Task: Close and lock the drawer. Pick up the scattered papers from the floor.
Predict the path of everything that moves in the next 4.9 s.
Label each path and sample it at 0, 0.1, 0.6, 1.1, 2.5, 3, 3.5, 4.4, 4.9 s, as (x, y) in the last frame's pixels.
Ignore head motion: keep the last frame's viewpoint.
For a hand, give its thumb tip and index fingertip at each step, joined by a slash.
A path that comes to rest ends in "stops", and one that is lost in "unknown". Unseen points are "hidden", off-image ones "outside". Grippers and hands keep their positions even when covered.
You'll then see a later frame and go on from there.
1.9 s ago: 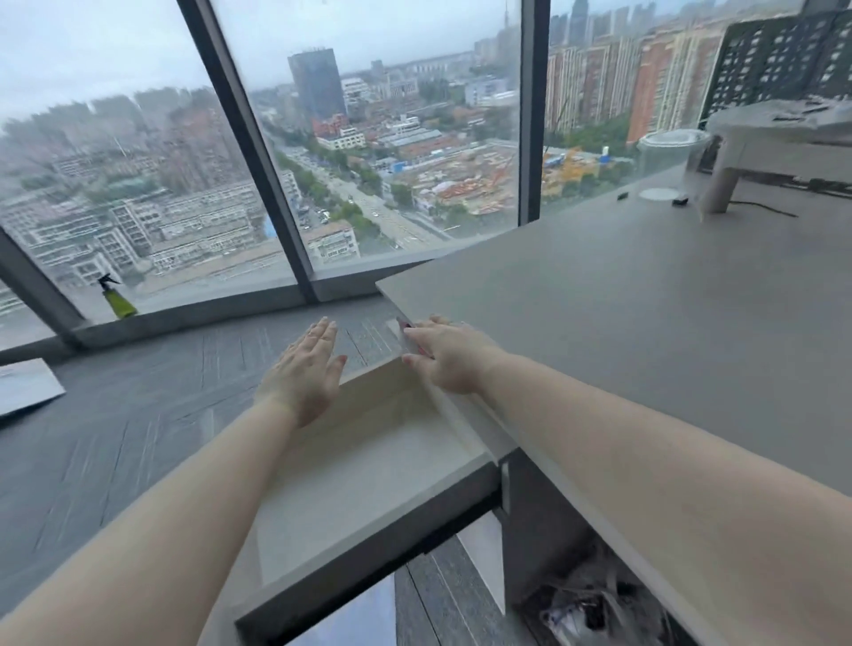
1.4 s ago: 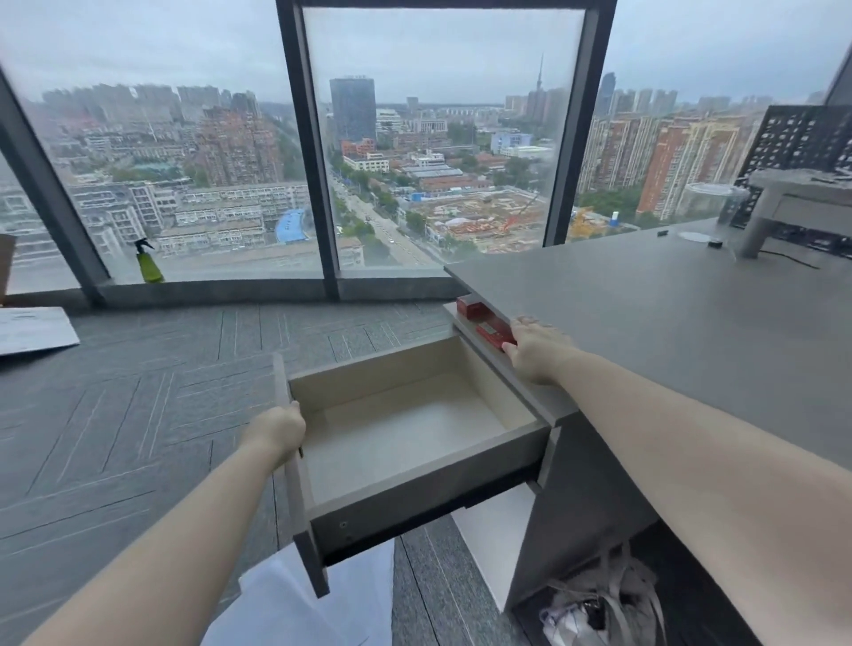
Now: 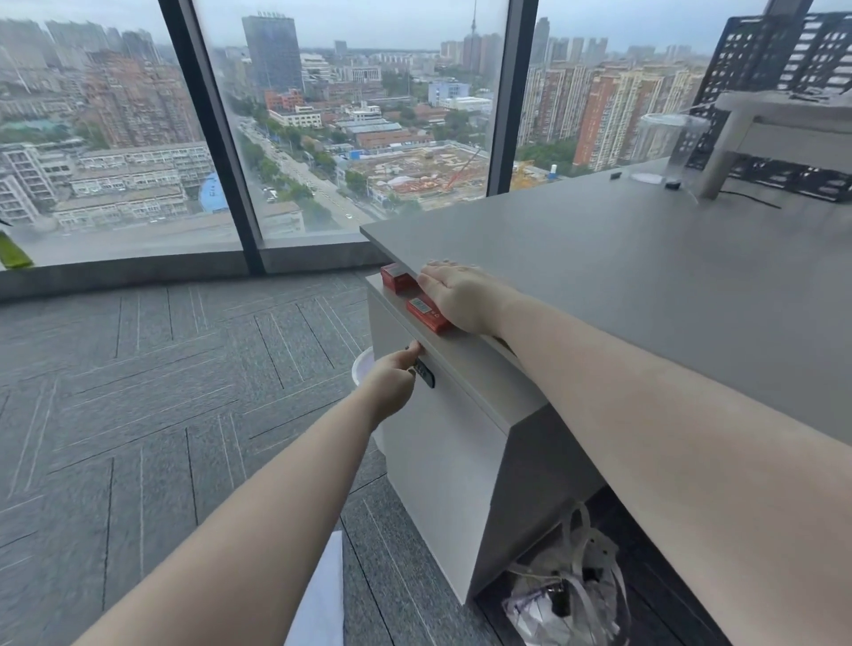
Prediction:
stack of white papers: (322, 602) (322, 602) (322, 602) (322, 602) (322, 602) (322, 602) (211, 615) (253, 590) (211, 521)
left hand: (408, 376)/(421, 343) (406, 379)/(419, 345) (403, 376)/(403, 362) (404, 353)/(403, 370) (226, 513)/(219, 509) outside outside outside (231, 562)/(233, 582)
right hand: (421, 275)/(420, 266) (420, 273)/(419, 266) (419, 275)/(420, 269) (417, 274)/(424, 278) (268, 422)/(275, 404) (286, 572)/(306, 543) (294, 615)/(334, 576) (326, 610)/(328, 599) (303, 548)/(292, 539)

